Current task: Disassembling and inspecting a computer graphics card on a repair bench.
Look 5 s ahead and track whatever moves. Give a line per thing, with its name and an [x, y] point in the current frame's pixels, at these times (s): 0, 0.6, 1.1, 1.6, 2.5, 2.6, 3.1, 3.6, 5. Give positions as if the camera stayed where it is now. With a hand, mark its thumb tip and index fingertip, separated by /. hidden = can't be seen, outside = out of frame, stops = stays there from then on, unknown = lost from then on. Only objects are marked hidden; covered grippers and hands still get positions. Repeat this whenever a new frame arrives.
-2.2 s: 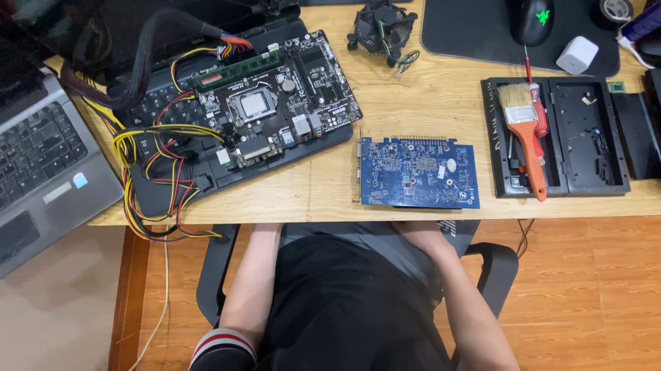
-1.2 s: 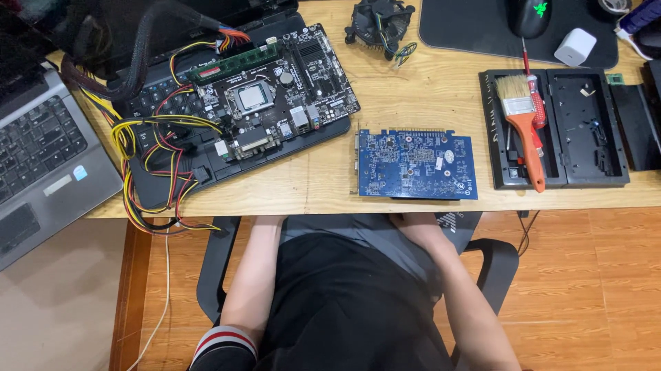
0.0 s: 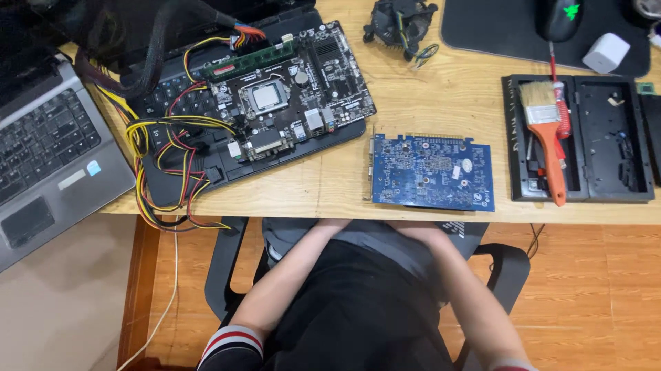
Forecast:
silver precision screwdriver: hidden hidden hidden hidden hidden hidden hidden [385, 265] [380, 235]
left hand: [360, 197]/[358, 183] [328, 164]/[332, 154] [316, 177]/[320, 166] [321, 214]/[324, 201] [340, 232]/[342, 222] [354, 219]/[355, 210] [377, 233]/[377, 223] [385, 271]/[386, 255] [411, 251]/[412, 250]
right hand: [409, 199]/[408, 185] [410, 152]/[399, 144] [439, 160]/[427, 157] [446, 202]/[431, 201] [425, 229]/[413, 230] [406, 216]/[395, 218] [399, 227]/[392, 227] [400, 260]/[391, 258] [428, 220]/[418, 214]

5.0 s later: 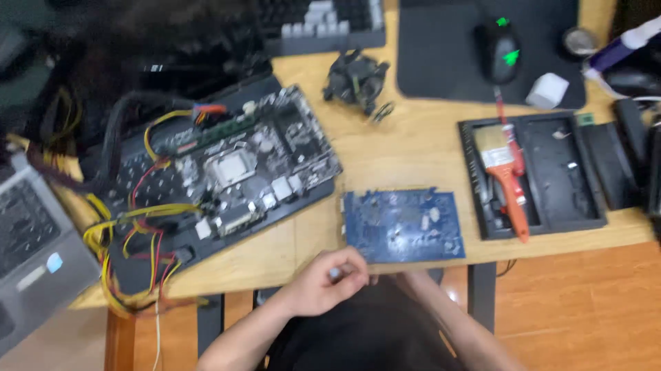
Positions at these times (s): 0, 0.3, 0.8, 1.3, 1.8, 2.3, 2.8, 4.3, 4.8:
blue graphics card: [403, 226] [403, 226] [408, 229] [399, 209] [398, 223] stops
silver precision screwdriver: [336, 273] [332, 268] [357, 242] [368, 234] [544, 292] hidden hidden [454, 312] [458, 304]
left hand: [365, 285]/[366, 283] [360, 275]/[362, 272] [373, 247]/[371, 239] [381, 240]/[373, 227] [360, 315]/[353, 304] [243, 330]/[240, 317] [252, 317]/[248, 311] [383, 320]/[384, 308] [386, 305]/[390, 296]
right hand: [386, 244]/[378, 238] [385, 286]/[377, 286] [404, 268]/[396, 227] [404, 263]/[403, 207] [518, 316]/[502, 311] [471, 297]/[475, 291] [462, 285]/[475, 284] [467, 320]/[436, 298] [448, 303]/[440, 288]

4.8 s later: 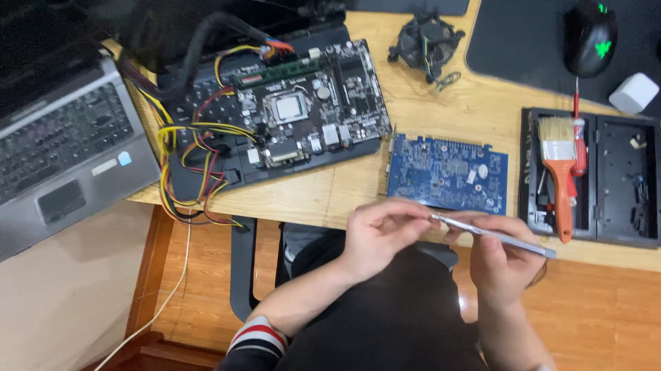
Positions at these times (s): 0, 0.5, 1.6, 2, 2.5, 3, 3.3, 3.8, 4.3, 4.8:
silver precision screwdriver: [494, 236] [489, 226] [468, 197] [464, 201] [491, 186] [514, 138] [503, 129] [492, 128] [489, 131] [474, 129]
left hand: [420, 224]/[426, 215] [417, 210]/[428, 202] [426, 205]/[424, 194] [431, 212]/[430, 193] [419, 203]/[416, 176] [438, 209]/[454, 187] [432, 204]/[451, 188] [431, 199]/[450, 186] stops
right hand: [483, 233]/[477, 220] [486, 225]/[476, 217] [474, 195]/[457, 196] [474, 199]/[455, 202] [497, 180]/[478, 189] [512, 134]/[501, 142] [495, 121]/[486, 133] [482, 123]/[477, 132] [476, 128]/[474, 133] [463, 125]/[462, 131]

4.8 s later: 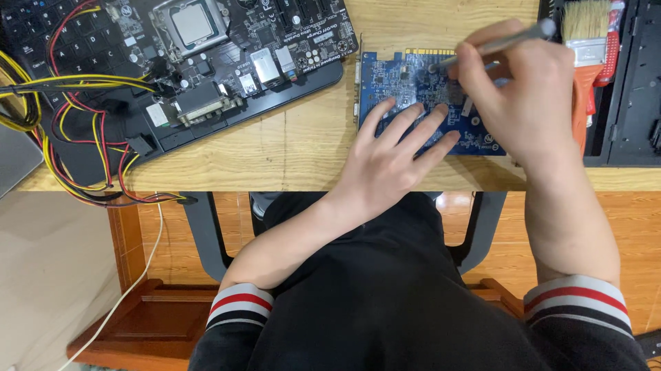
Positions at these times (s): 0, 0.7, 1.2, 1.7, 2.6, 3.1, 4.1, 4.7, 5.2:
silver precision screwdriver: [496, 46] outside hidden hidden hidden hidden hidden [581, 19] outside
left hand: [425, 150]/[453, 134] [504, 25]/outside [502, 23]/outside [498, 27]/outside [501, 31]/[514, 7] [502, 33]/[516, 4] [505, 42]/[520, 14] [506, 59]/[523, 8] [424, 222]/[438, 205]
right hand: [477, 41]/[475, 51] [453, 40]/[462, 36] [467, 35]/[475, 4] [460, 50]/[468, 10] [456, 35]/[479, 11] [452, 54]/[466, 22] [457, 51]/[467, 31] [586, 42]/[586, 32] outside

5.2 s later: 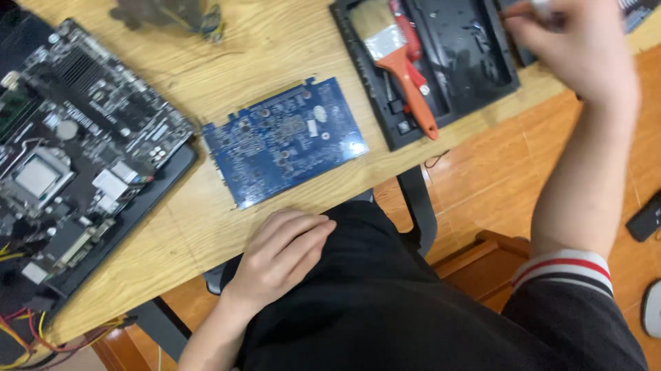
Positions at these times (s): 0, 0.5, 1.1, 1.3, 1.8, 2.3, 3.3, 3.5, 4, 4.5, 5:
silver precision screwdriver: [542, 10] [515, 29] [486, 49] [496, 46] [539, 23] [459, 132] [466, 133] [463, 134] [462, 132] [476, 90] [490, 46]
black plastic tool case with brush and tools: [426, 57] [426, 57] [426, 57] [426, 57] [458, 55] [458, 46] [484, 42] [485, 40] [522, 37] [514, 32] [514, 32]
left hand: [328, 240]/[329, 222] [329, 234]/[334, 219] [358, 229]/[363, 213] [352, 219]/[357, 201] [313, 177]/[319, 161] [324, 178]/[323, 164] [318, 185]/[318, 172] [317, 186]/[318, 174] [316, 187]/[314, 175] [319, 186]/[316, 176] [325, 196]/[320, 181]

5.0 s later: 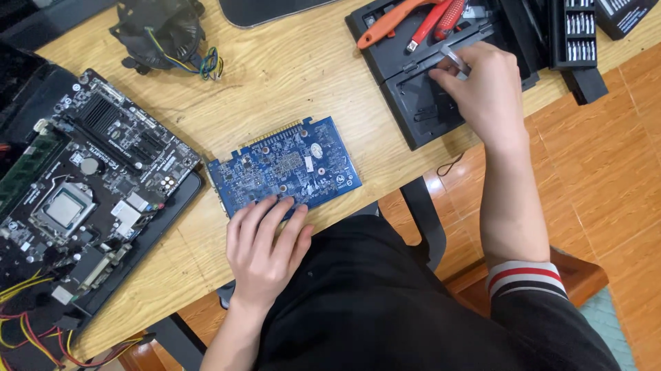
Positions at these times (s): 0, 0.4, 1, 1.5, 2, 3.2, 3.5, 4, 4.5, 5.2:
silver precision screwdriver: [454, 61] [412, 130] [336, 177] [357, 190] [355, 204] [354, 174] [344, 188] [330, 202] [329, 201] [336, 166]
left hand: [309, 220]/[301, 207] [326, 209]/[317, 198] [296, 221]/[283, 212] [288, 224]/[280, 217] [296, 221]/[284, 214] [297, 227]/[282, 219] [273, 209]/[269, 194] [271, 212]/[270, 198] [273, 214]/[267, 205] [286, 212]/[265, 203]
right hand: [437, 75]/[451, 66] [395, 142]/[394, 138] [319, 202]/[315, 196] [365, 201]/[332, 187] [361, 221]/[334, 201] [356, 170]/[345, 171] [345, 187]/[338, 177] [330, 212]/[327, 193] [323, 211]/[321, 187] [335, 159]/[328, 166]

